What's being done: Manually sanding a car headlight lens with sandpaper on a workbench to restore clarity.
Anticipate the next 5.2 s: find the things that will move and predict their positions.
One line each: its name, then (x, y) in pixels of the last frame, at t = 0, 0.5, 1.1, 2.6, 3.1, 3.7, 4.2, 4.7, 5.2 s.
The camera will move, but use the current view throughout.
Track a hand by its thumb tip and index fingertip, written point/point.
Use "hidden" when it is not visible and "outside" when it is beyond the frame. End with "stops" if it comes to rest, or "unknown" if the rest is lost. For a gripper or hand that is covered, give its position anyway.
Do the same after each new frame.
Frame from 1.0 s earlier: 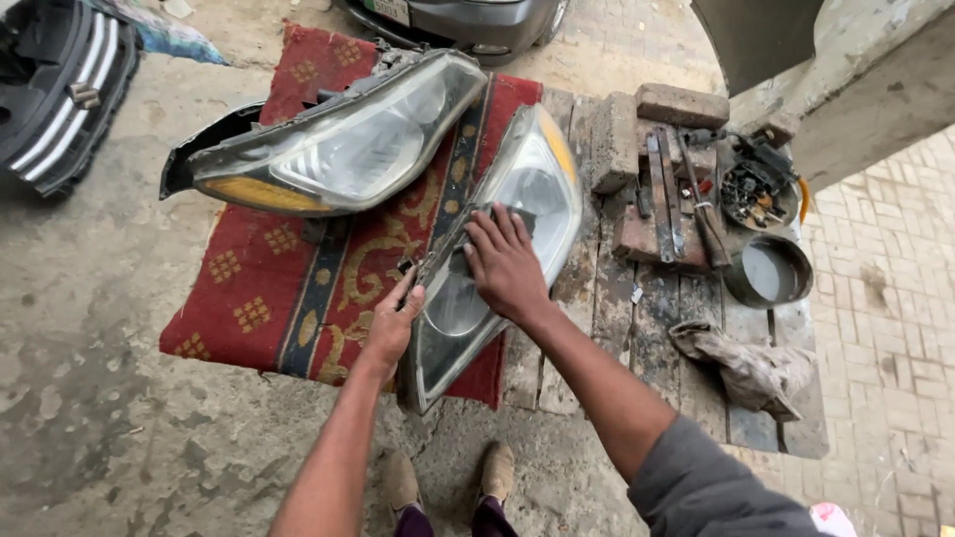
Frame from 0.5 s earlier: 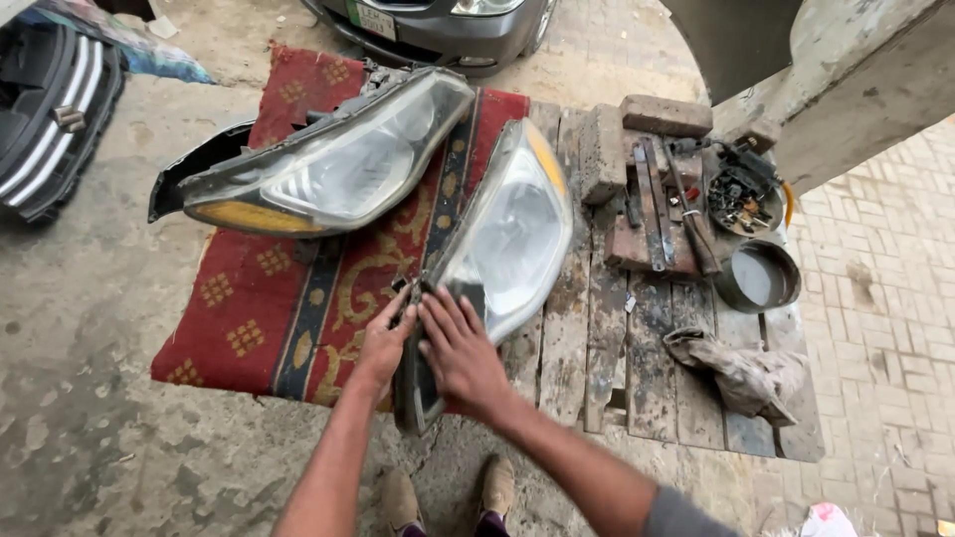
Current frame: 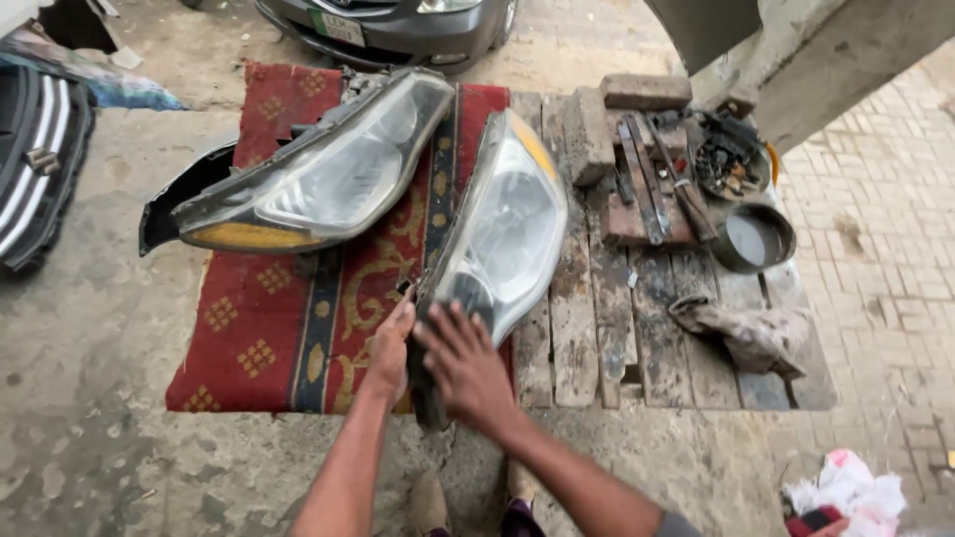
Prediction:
dark sandpaper sheet: (461, 316) (472, 325) (461, 352) (456, 400) (507, 281) (493, 313) (500, 255) (490, 221) (463, 293)
right hand: (424, 359)/(417, 321) (435, 348)/(435, 310) (439, 370)/(436, 331) (435, 422)/(424, 383) (484, 308)/(479, 273) (474, 336)/(455, 299) (477, 288)/(457, 258) (468, 252)/(458, 236) (451, 296)/(443, 271)

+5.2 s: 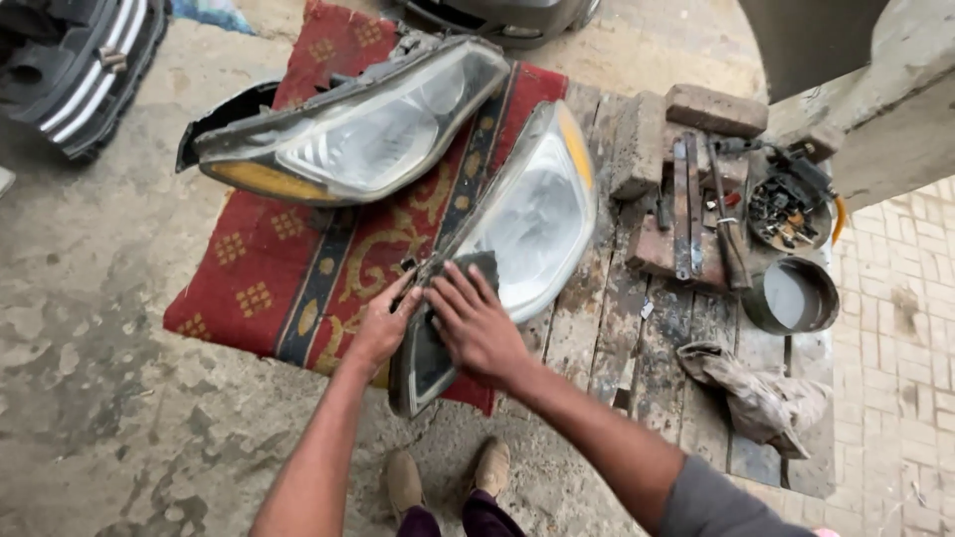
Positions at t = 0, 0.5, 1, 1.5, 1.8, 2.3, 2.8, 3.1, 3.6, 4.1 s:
dark sandpaper sheet: (466, 282) (482, 274) (492, 271) (480, 303) (529, 273) (468, 335) (450, 352) (474, 305) (451, 331) (491, 308)
right hand: (452, 282)/(450, 255) (438, 296)/(440, 264) (439, 296)/(448, 256) (443, 320)/(450, 280) (487, 288)/(502, 250) (439, 347)/(446, 305) (434, 366)/(439, 326) (453, 318)/(456, 280) (436, 346)/(428, 306) (469, 342)/(462, 290)

